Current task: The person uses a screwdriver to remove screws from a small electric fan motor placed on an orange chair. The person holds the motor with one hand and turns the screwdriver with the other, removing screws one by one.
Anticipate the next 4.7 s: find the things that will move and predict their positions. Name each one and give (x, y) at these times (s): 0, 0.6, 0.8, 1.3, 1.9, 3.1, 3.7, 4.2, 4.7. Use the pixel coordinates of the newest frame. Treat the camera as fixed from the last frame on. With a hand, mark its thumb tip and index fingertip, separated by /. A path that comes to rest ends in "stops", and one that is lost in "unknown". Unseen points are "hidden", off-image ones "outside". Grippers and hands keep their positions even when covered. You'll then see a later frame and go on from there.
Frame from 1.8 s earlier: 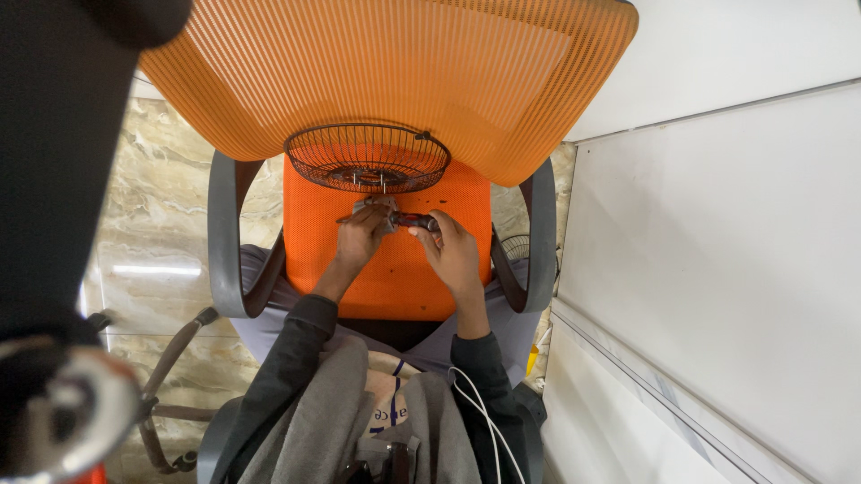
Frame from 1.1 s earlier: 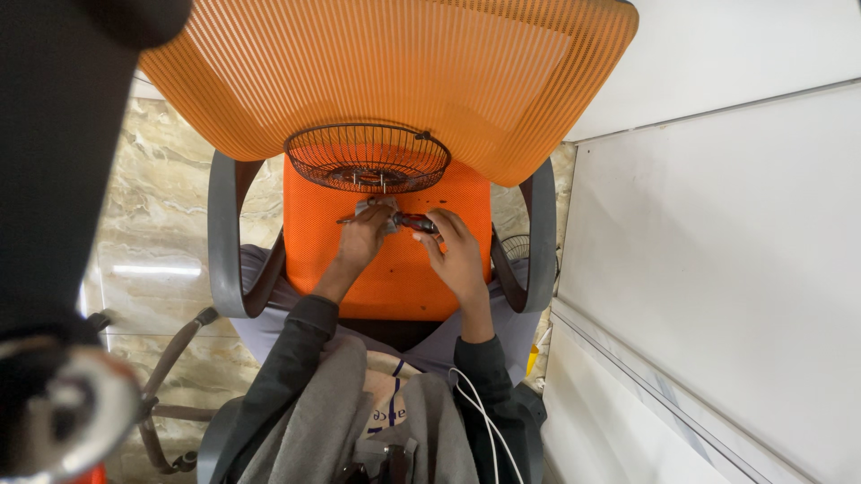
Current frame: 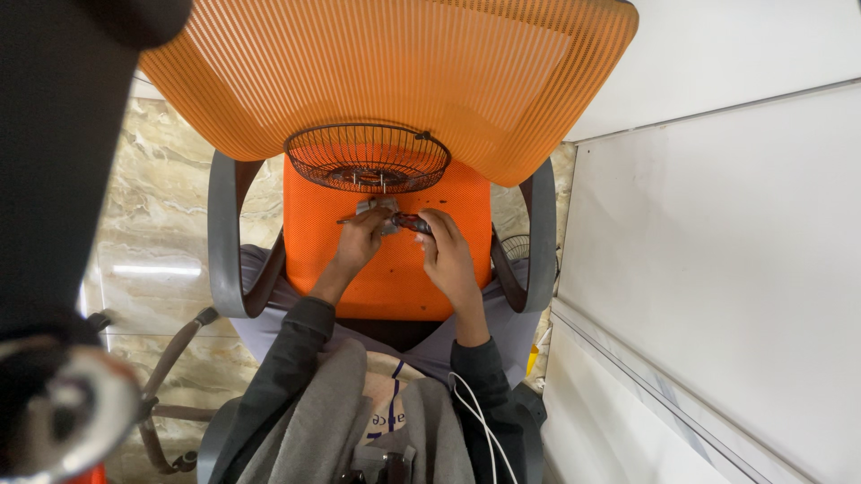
right hand: (419, 232)/(420, 213) (407, 237)/(420, 217) (404, 236)/(418, 214) (399, 239)/(416, 215) (414, 233)/(415, 215) (405, 241)/(425, 220) (407, 243)/(416, 224) (414, 244)/(421, 223) (417, 240)/(419, 220)

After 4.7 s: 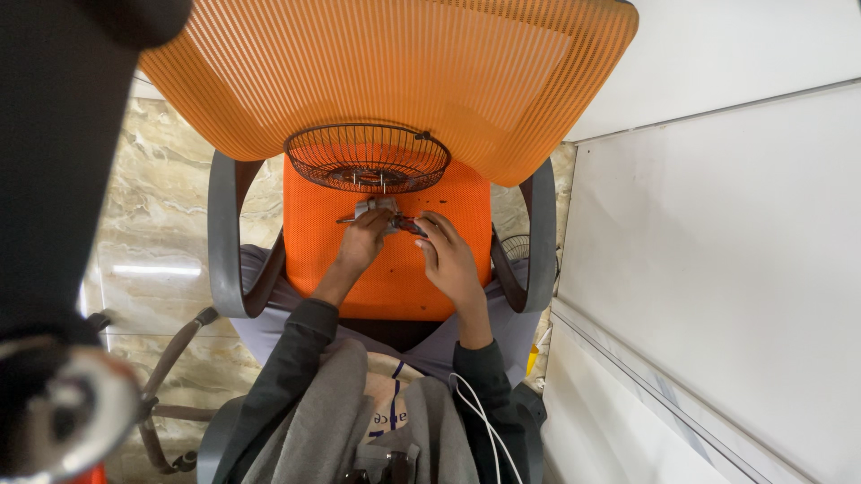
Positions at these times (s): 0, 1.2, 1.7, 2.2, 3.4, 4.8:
right hand: (418, 240)/(420, 220) (401, 242)/(420, 223) (400, 247)/(420, 227) (402, 250)/(416, 226) (412, 239)/(419, 220) (417, 240)/(417, 218)

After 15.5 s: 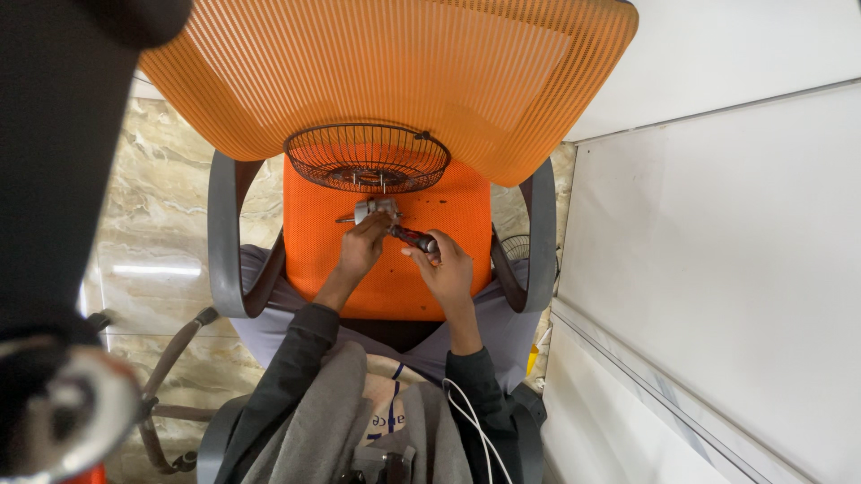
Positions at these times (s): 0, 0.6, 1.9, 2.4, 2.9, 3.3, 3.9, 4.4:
dark red-handled screwdriver: (408, 237) (407, 238) (424, 230) (441, 230) (408, 238) (414, 238) (409, 237) (427, 231)
left hand: (380, 228)/(390, 219) (378, 229)/(393, 217) (364, 238)/(357, 212) (368, 236)/(363, 202) (369, 235)/(362, 200) (364, 235)/(362, 200) (367, 237)/(361, 201) (372, 237)/(360, 201)
right hand: (406, 251)/(427, 233) (408, 254)/(423, 226) (418, 230)/(422, 213) (440, 227)/(429, 235) (405, 240)/(401, 251) (410, 234)/(405, 247) (404, 241)/(400, 249) (423, 228)/(415, 232)

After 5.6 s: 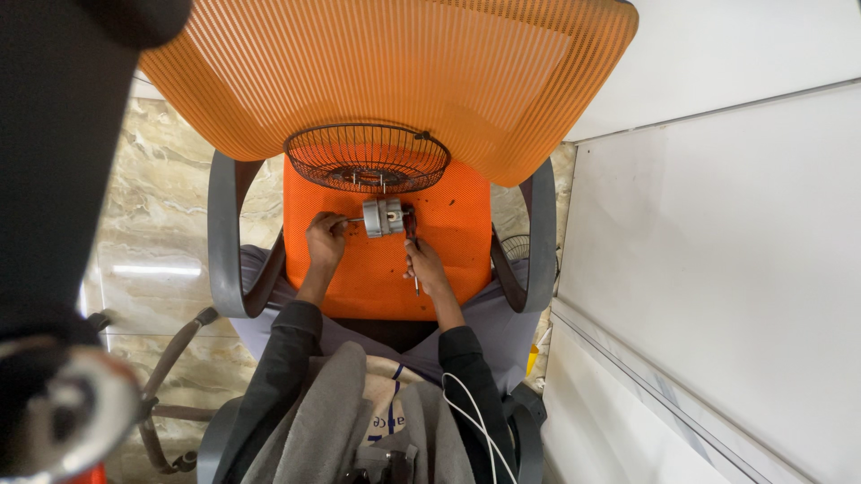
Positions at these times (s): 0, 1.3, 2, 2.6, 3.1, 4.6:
dark red-handled screwdriver: (412, 238) (418, 235) (413, 243) (447, 225) (445, 219) (400, 246)
left hand: (342, 221)/(344, 216) (344, 221)/(346, 218) (346, 219)/(346, 216) (348, 219)/(348, 214) (353, 220)/(352, 215) (388, 237)/(370, 211)
right hand: (407, 242)/(405, 244) (414, 239)/(410, 248) (406, 247)/(412, 263) (444, 224)/(436, 235) (446, 223)/(434, 230) (393, 249)/(400, 232)

